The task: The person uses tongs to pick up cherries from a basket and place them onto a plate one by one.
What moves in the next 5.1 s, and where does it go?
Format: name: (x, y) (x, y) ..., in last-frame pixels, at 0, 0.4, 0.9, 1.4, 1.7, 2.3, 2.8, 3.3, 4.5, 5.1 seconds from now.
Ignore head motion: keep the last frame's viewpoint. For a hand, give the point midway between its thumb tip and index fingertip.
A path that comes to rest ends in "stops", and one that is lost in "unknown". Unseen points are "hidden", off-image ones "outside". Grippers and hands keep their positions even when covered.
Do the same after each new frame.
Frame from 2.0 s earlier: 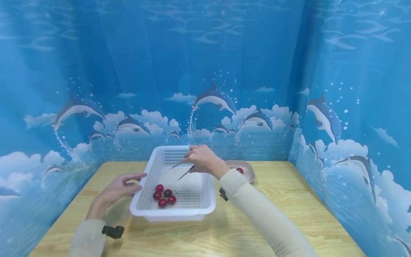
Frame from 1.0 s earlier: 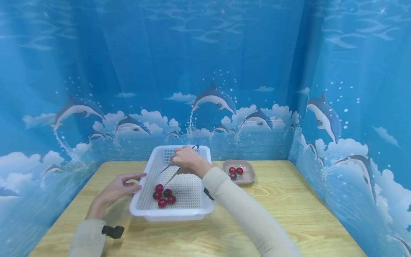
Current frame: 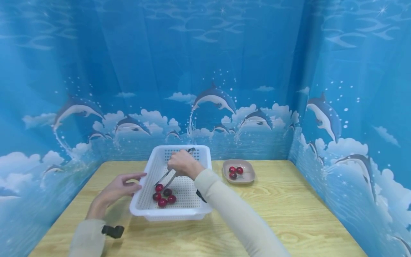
metal tongs: (171, 172) (173, 171) (179, 164) (185, 163) (191, 162) (200, 163) (202, 162) (211, 161) (238, 160) (249, 161)
red cherry: (159, 188) (160, 187) (163, 180) (166, 176) (169, 173) (178, 171) (179, 171) (188, 169) (214, 165) (225, 165)
right hand: (173, 174) (173, 172) (178, 168) (185, 165) (191, 163) (200, 163) (203, 164) (213, 162) (240, 162) (250, 163)

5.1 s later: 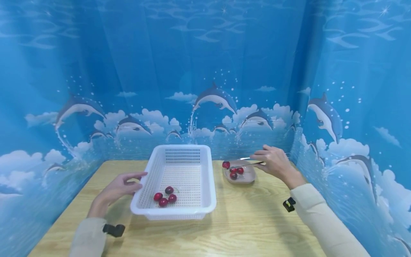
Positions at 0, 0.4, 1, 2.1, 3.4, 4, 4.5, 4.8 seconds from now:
metal tongs: (250, 161) (255, 161) (260, 165) (259, 169) (252, 159) (242, 157) (230, 158) (224, 158)
red cherry: (226, 165) (232, 166) (238, 169) (238, 174) stops
right hand: (251, 163) (256, 164) (260, 166) (259, 171) (246, 162) (235, 160) (227, 161) (221, 161)

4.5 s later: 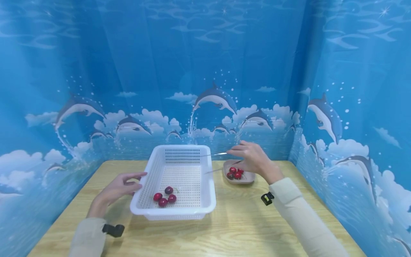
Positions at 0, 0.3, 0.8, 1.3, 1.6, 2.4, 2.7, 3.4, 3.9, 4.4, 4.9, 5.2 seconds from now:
metal tongs: (230, 158) (224, 159) (216, 159) (209, 161) (203, 161) (185, 168) (182, 171) (181, 176) (183, 173) (186, 170) (190, 169) (192, 167)
dark red cherry: (169, 191) (169, 191) (169, 191) (169, 191) (169, 191) (169, 191) (169, 191) (168, 190) (168, 185) (169, 184) (170, 182) (170, 177)
right hand: (227, 161) (221, 161) (212, 161) (205, 164) (201, 164) (183, 170) (182, 173) (181, 178) (182, 175) (185, 173) (187, 171) (189, 169)

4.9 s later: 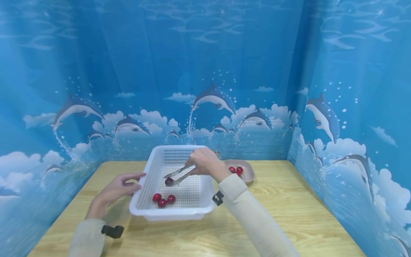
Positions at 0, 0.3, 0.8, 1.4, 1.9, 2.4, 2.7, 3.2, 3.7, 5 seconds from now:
metal tongs: (189, 169) (191, 167) (196, 165) (205, 164) (216, 163) (227, 161) (235, 160) (243, 161) (244, 162) (242, 172)
dark red cherry: (169, 182) (169, 178) (172, 174) (181, 170) (191, 167) (203, 165) (211, 164) (213, 174) (215, 185) (219, 179)
right hand: (186, 172) (188, 169) (193, 167) (204, 167) (214, 165) (225, 164) (232, 163) (236, 164) (237, 165) (241, 175)

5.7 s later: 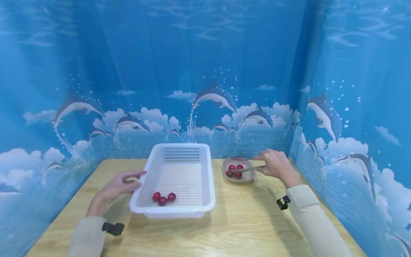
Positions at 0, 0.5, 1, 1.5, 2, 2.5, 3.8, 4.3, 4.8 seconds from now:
metal tongs: (256, 163) (233, 154) (208, 161) (191, 171) (183, 178) (186, 175) (209, 164) (227, 158) (239, 153)
red cherry: (171, 196) (171, 196) (171, 196) (171, 196) (171, 196) (172, 192) (187, 174) (202, 166) (212, 160)
right hand: (253, 165) (228, 156) (203, 164) (188, 173) (184, 182) (186, 178) (209, 166) (224, 160) (237, 157)

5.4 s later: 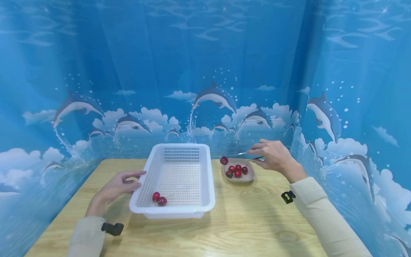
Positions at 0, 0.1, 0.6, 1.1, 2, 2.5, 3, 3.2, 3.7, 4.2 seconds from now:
metal tongs: (250, 156) (251, 156) (255, 158) (255, 157) (254, 161) (251, 155) (239, 150) (230, 151) (219, 154) (208, 159)
red cherry: (224, 161) (225, 161) (230, 162) (232, 162) (237, 167) (240, 166) (240, 166) (240, 166) (240, 166) hidden
right hand: (249, 159) (250, 159) (253, 160) (252, 159) (252, 161) (247, 157) (232, 153) (226, 154) (214, 157) (204, 161)

